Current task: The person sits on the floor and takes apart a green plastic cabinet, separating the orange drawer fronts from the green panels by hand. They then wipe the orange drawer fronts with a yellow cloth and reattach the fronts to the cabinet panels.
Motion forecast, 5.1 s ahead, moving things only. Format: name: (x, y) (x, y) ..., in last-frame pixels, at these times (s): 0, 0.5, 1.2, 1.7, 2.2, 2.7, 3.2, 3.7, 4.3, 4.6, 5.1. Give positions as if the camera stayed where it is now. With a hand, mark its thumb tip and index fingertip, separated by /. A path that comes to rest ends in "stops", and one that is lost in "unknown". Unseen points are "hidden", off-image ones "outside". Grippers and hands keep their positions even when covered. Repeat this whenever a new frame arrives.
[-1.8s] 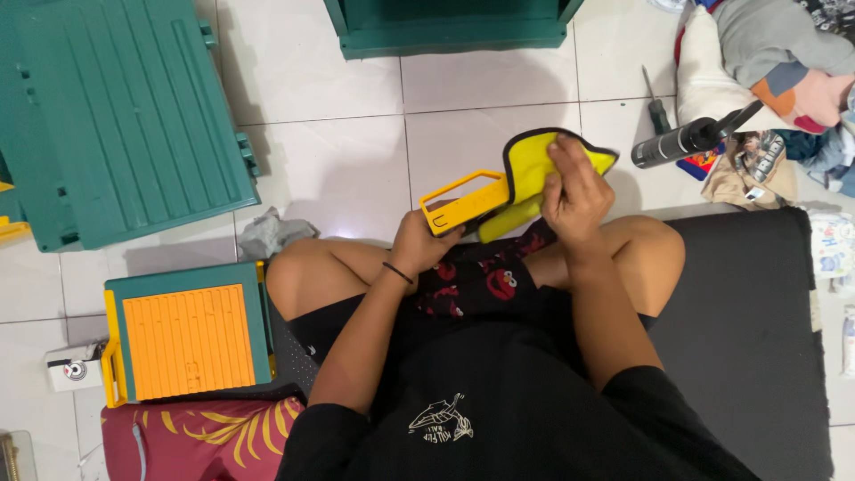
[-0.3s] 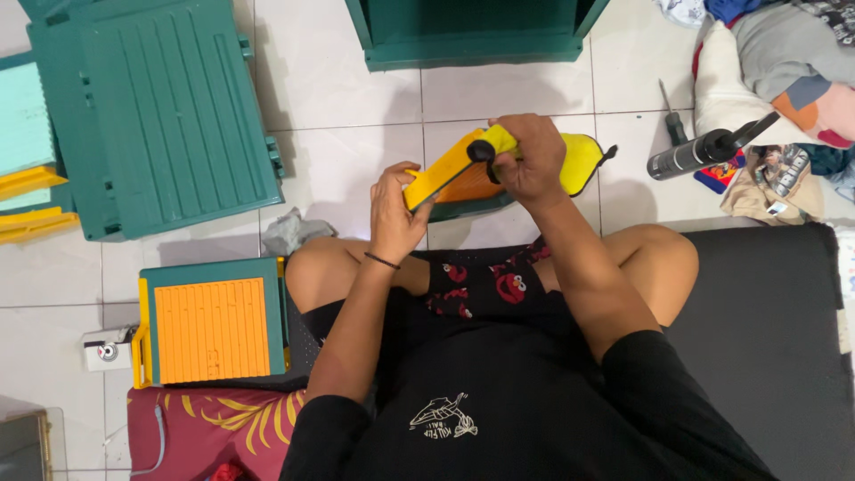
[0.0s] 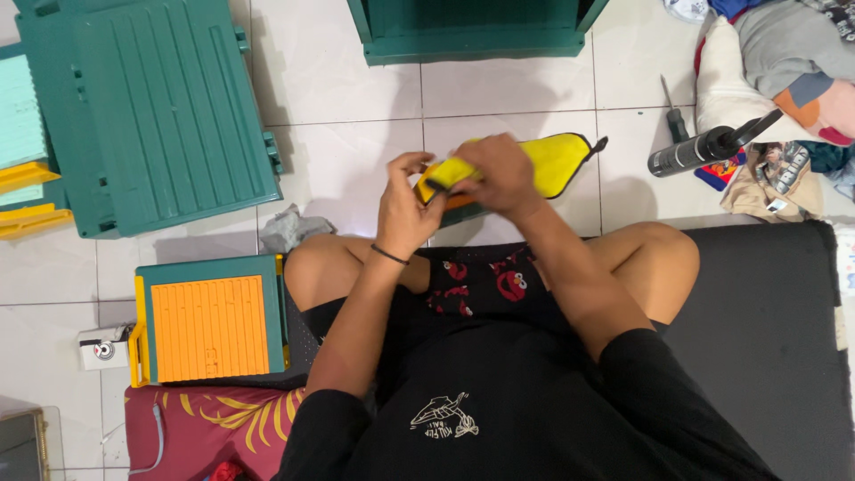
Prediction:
green and orange drawer front with yellow handle: (462, 203) (474, 178) (475, 219) (475, 201) (429, 147) (462, 146) (453, 148) (444, 177) (469, 212) (466, 201) (482, 201)
yellow cloth with dark edging: (528, 163) (573, 121) (555, 156) (582, 140) (543, 157) (577, 137) (589, 124) (506, 136) (493, 146) (488, 139) (465, 135)
left hand: (445, 190)/(421, 162) (419, 189)/(421, 157) (437, 205)/(432, 171) (412, 197)/(404, 167) (342, 173)/(318, 161) (366, 176)/(355, 155) (371, 105)/(372, 121) (401, 152)/(377, 149) (438, 176)/(411, 158) (445, 180)/(416, 158) (460, 197)/(455, 175)
right hand: (445, 188)/(455, 152) (540, 120)/(528, 126) (491, 152)/(488, 158) (568, 117)/(553, 147) (571, 111)/(541, 108) (559, 123)/(567, 97) (640, 91)/(618, 75) (528, 141)/(510, 151) (450, 156)/(451, 142) (458, 157)/(455, 151) (449, 195)/(433, 166)

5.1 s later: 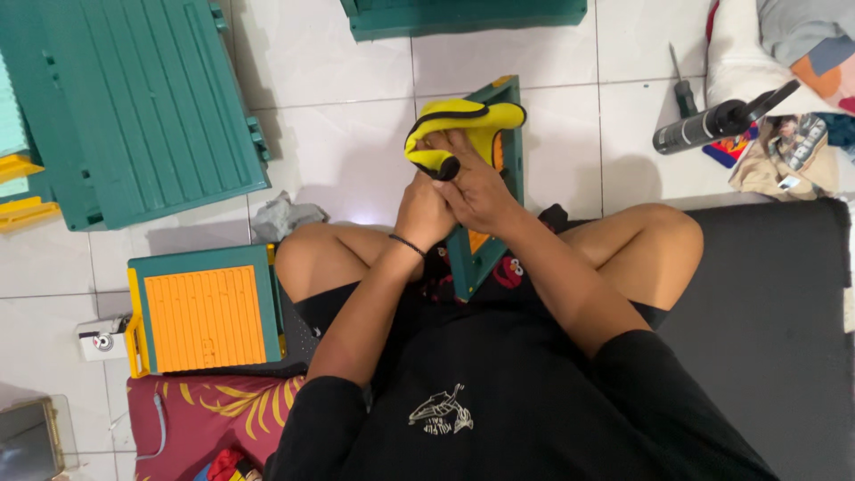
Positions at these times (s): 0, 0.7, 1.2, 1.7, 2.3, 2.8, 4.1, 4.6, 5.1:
green and orange drawer front with yellow handle: (481, 194) (502, 176) (511, 181) (484, 181) (473, 184) (473, 184) (465, 189) (471, 186) (473, 192)
yellow cloth with dark edging: (461, 128) (482, 171) (515, 149) (492, 146) (481, 164) (481, 143) (490, 168) (476, 166) (516, 134)
left hand: (458, 191)/(453, 168) (479, 196)/(461, 158) (501, 193)/(483, 153) (457, 175)/(442, 135) (444, 190)/(433, 149) (447, 190)/(439, 170) (436, 194)/(428, 181) (441, 190)/(431, 178) (440, 197)/(433, 187)
right hand: (446, 190)/(428, 161) (461, 202)/(451, 182) (509, 185)/(501, 171) (485, 157)/(482, 164) (462, 199)/(455, 191) (462, 162)/(464, 139) (473, 185)/(473, 169) (468, 190)/(471, 187) (511, 118)/(524, 88)

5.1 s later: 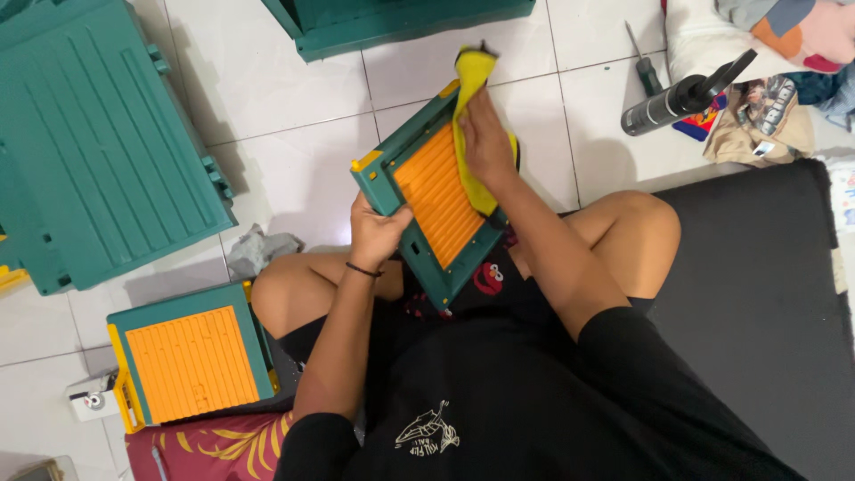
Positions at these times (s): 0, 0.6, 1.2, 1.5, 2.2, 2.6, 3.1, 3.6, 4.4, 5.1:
green and orange drawer front with yellow handle: (438, 195) (444, 193) (447, 187) (441, 198) (408, 219) (410, 218) (407, 216) (377, 152) (377, 165) (392, 184)
yellow cloth with dark edging: (472, 131) (473, 118) (473, 115) (468, 141) (500, 111) (524, 125) (543, 108) (506, 125) (512, 184) (460, 112)
left hand: (406, 205)/(397, 196) (413, 208)/(404, 202) (420, 205)/(410, 202) (397, 210)/(382, 177) (346, 235)/(345, 199) (342, 237)/(343, 198) (341, 233)/(346, 196) (339, 197)/(320, 147) (346, 199)/(327, 161) (355, 211)/(322, 160)
right hand: (464, 116)/(472, 83) (458, 109)/(478, 73) (463, 87)/(480, 57) (476, 70)/(462, 83) (560, 89)/(505, 72) (518, 141)/(503, 128) (533, 137)/(528, 141) (537, 125)/(536, 123) (503, 174)/(520, 172) (490, 92)/(460, 80)

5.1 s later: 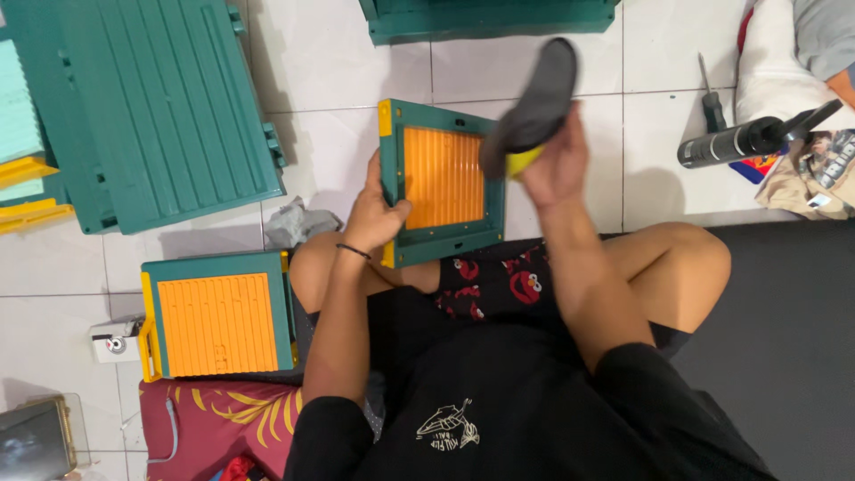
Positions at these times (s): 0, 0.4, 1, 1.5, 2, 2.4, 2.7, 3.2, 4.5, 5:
green and orange drawer front with yellow handle: (444, 179) (444, 188) (459, 182) (470, 193) (483, 194) (485, 190) (479, 197) (479, 195) (482, 183) (479, 187)
yellow cloth with dark edging: (532, 118) (478, 148) (488, 141) (509, 154) (482, 139) (451, 130) (520, 141) (447, 144) (476, 189) (478, 188)
left hand: (402, 200)/(380, 145) (407, 207)/(391, 153) (420, 202)/(406, 143) (426, 217)/(412, 162) (436, 219)/(418, 169) (441, 212)/(422, 162) (434, 222)/(416, 171) (429, 217)/(406, 171) (431, 208)/(416, 163) (429, 213)/(414, 173)
right hand: (566, 103)/(538, 86) (462, 108)/(450, 106) (468, 86)/(463, 102) (494, 95)/(488, 118) (471, 99)/(471, 112) (424, 97)/(430, 120) (503, 107)/(506, 108) (433, 106)/(432, 111) (469, 242)/(456, 219) (467, 225)/(459, 209)

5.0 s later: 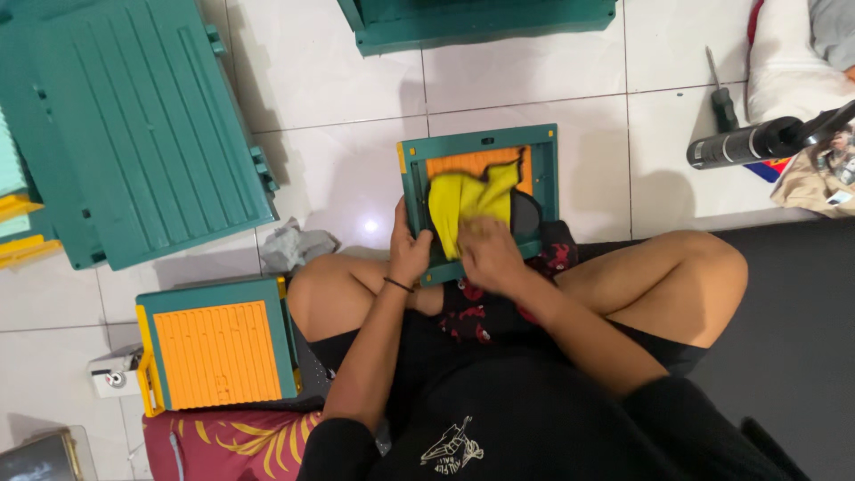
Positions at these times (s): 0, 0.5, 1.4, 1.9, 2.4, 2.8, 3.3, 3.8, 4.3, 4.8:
green and orange drawer front with yellow handle: (480, 198) (483, 190) (492, 189) (507, 175) (531, 156) (538, 155) (545, 171) (560, 146) stops
yellow cloth with dark edging: (478, 200) (466, 173) (482, 202) (471, 180) (495, 177) (516, 166) (550, 119) (537, 162) (538, 152) (604, 107)
left hand: (428, 228)/(411, 186) (414, 195)/(428, 191) (456, 240)/(449, 199) (478, 240)/(471, 196) (502, 238)/(494, 222) (509, 235)/(503, 213) (515, 227)/(509, 200) (519, 219)/(512, 195) (524, 221)/(518, 199) (519, 209)/(511, 186)
right hand: (468, 240)/(459, 223) (438, 208)/(436, 184) (496, 218)/(491, 200) (478, 213)/(460, 204) (505, 203)/(481, 194) (519, 192)/(500, 182) (533, 165)/(522, 149) (536, 207)/(514, 192) (537, 208)/(510, 193) (643, 112)/(639, 87)

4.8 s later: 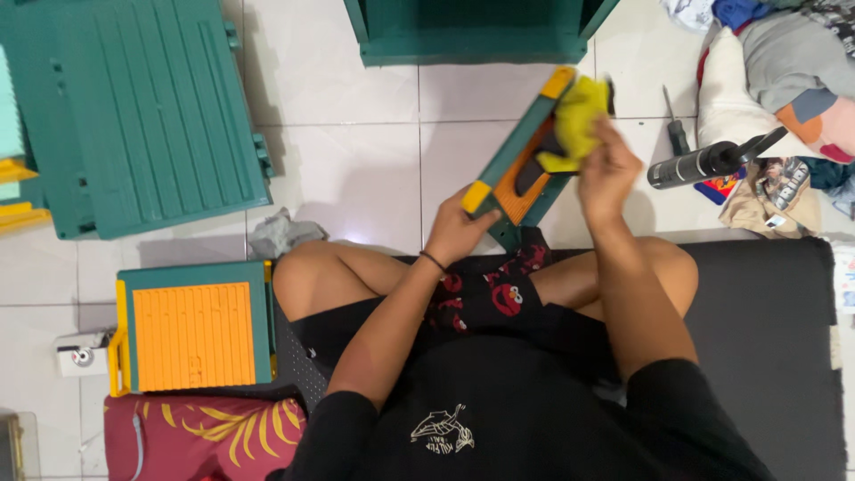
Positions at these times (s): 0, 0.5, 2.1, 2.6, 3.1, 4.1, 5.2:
green and orange drawer front with yellow handle: (534, 163) (457, 141) (536, 142) (546, 143) (539, 147) (465, 172) (441, 139)
yellow cloth with dark edging: (574, 123) (605, 174) stops
green plastic cabinet body: (474, 29) (474, 29) (474, 29) hidden hidden (514, 61) (514, 61)
left hand: (498, 212)/(492, 191) (382, 182)/(373, 157) (418, 39)/outside unknown
right hand: (608, 132)/(604, 109) (543, 167)/(574, 110) (597, 149)/(581, 132) (608, 156)/(583, 149) (596, 159)/(583, 141) (512, 182)/(520, 166) (483, 134)/(483, 113)

